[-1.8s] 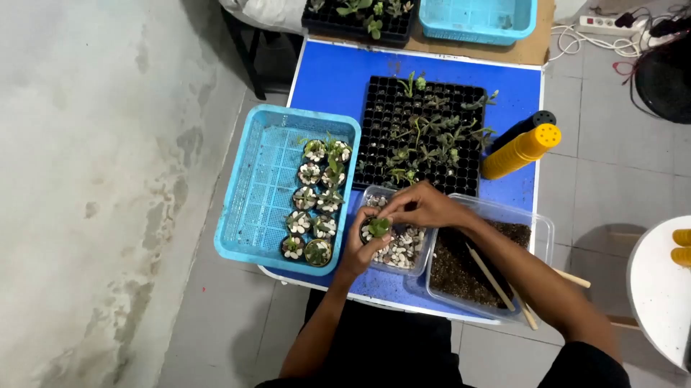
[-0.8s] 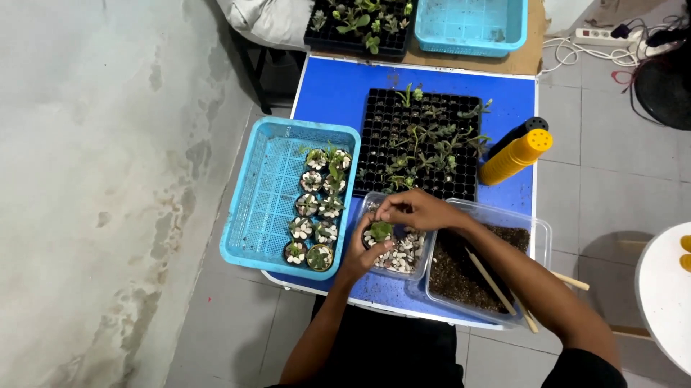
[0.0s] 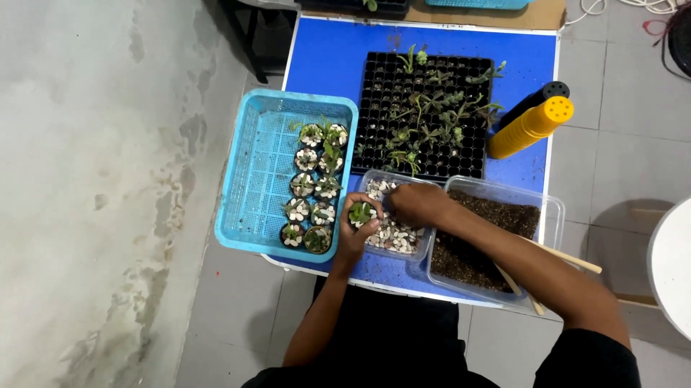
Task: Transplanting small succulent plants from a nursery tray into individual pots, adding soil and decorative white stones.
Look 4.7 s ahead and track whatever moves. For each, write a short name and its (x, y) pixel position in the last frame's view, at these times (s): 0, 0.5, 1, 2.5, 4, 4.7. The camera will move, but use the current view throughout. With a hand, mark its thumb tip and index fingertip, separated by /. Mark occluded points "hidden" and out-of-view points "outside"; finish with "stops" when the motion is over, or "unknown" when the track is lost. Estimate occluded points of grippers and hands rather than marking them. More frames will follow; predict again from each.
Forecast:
small black pot with succulent and white stones: (363, 216) (363, 209) (367, 212) (378, 224) (362, 210) (358, 204)
left hand: (378, 217)/(370, 203) (390, 224)/(363, 196) (364, 228)/(360, 198) (366, 206)/(378, 203) (351, 198)/(371, 200) (342, 205)/(359, 189)
right hand: (401, 221)/(403, 220) (396, 218)/(400, 214) (391, 210)/(389, 200) (382, 209)/(370, 212) (397, 221)/(399, 214) (392, 216)/(395, 214)

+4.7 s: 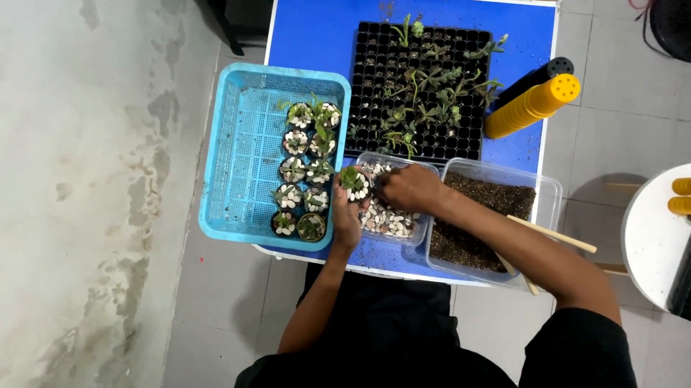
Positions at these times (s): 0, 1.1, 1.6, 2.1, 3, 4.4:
left hand: (338, 188)/(355, 170) (380, 200)/(357, 164) (379, 204)/(355, 168) (364, 199)/(349, 172) (368, 196)/(354, 171) (372, 199)/(352, 165)
right hand: (389, 198)/(391, 195) (377, 185)/(378, 181) (377, 187)/(372, 188) (381, 174)/(379, 176) (393, 202)/(398, 198) (375, 187)/(372, 188)

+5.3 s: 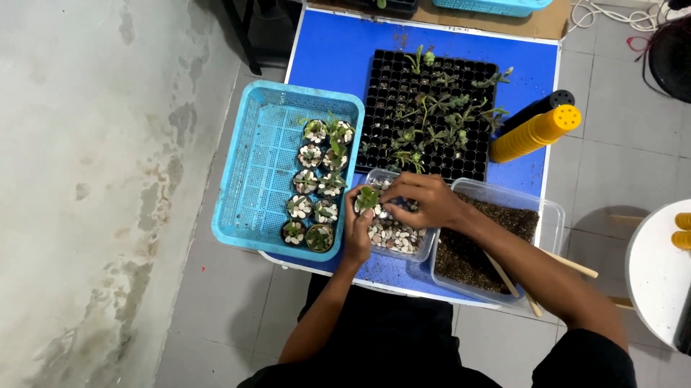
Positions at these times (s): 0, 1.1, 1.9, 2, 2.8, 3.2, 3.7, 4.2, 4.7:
small black pot with succulent and white stones: (367, 202) (372, 206) (372, 205) (374, 205) (377, 206) (377, 208) (377, 213) stops
left hand: (367, 210)/(368, 190) (382, 210)/(373, 192) (370, 211)/(372, 187) (372, 212)/(373, 187) (376, 215)/(372, 189) (380, 219)/(378, 194) (388, 219)/(381, 198) (391, 217)/(381, 201) (391, 214)/(383, 206)
right hand: (385, 202)/(383, 200) (388, 218)/(387, 198) (396, 228)/(394, 213) (396, 229)/(394, 212) (399, 227)/(400, 212) (398, 227)/(400, 210) (397, 225)/(392, 206) stops

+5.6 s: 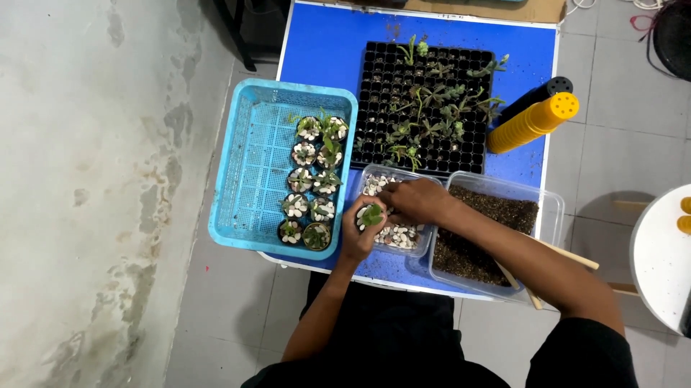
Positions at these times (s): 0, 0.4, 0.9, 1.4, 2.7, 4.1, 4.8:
small black pot with succulent and white stones: (369, 217) (376, 206) (378, 208) (378, 197) (380, 209) (259, 223) (259, 229)
left hand: (385, 212)/(384, 210) (383, 220)/(377, 188) (367, 210)/(382, 191) (373, 211)/(373, 178) (400, 223)/(376, 194) (272, 239)/(260, 214) (274, 242)/(261, 219)
right hand: (391, 223)/(386, 203) (391, 224)/(396, 210) (392, 222)/(395, 210) (398, 219)/(404, 215) (402, 220)/(403, 214) (391, 227)/(396, 215) (389, 231)/(394, 216)

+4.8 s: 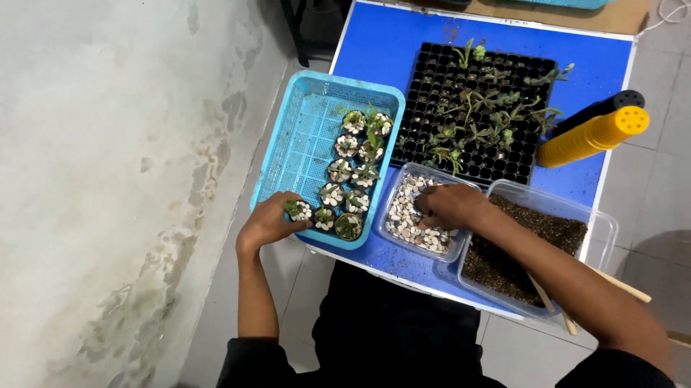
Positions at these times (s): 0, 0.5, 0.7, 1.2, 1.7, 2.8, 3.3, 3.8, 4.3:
small yellow plastic pot: (625, 123) (625, 123) (625, 123) (625, 123) (619, 122) (593, 131) (628, 162) (542, 245) (529, 210)
left hand: (312, 226)/(302, 203) (314, 225)/(304, 202) (305, 219)/(275, 190) (517, 332)/(520, 317) (511, 289)/(527, 284) (600, 160)/(581, 134) (585, 167)/(582, 125) (531, 283)/(559, 244) (537, 226)/(540, 198)
right hand: (424, 232)/(431, 217) (427, 231)/(435, 218) (426, 230)/(442, 216) (416, 203)/(424, 201) (586, 150)/(590, 112) (598, 159)/(590, 119) (596, 191)/(627, 144) (526, 260)/(552, 262) (518, 297)/(523, 280)

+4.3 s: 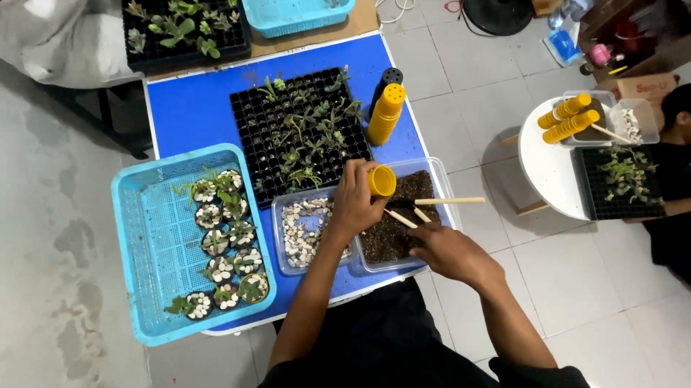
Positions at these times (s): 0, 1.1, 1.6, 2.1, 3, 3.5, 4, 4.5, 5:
small yellow plastic pot: (381, 181) (362, 179) (357, 182) (358, 217) (386, 221) (386, 214) (363, 215) (376, 214) (384, 221)
mini shovel with wooden handle: (401, 218) (396, 221) (392, 196) (386, 219) (425, 194) (405, 206) (379, 203) (395, 215) (419, 191)
left hand: (390, 190)/(378, 169) (377, 187)/(353, 168) (372, 189)/(347, 169) (375, 224)/(351, 201) (390, 239)/(382, 209) (392, 230)/(377, 205) (370, 217)/(364, 199) (384, 224)/(369, 200) (387, 236)/(379, 209)
right hand: (412, 251)/(410, 235) (408, 230)/(421, 221) (391, 198)/(384, 191) (386, 225)/(375, 224) (431, 197)/(434, 187) (427, 236)/(421, 237) (379, 204)/(373, 204) (397, 228)/(396, 224) (425, 197)/(424, 190)

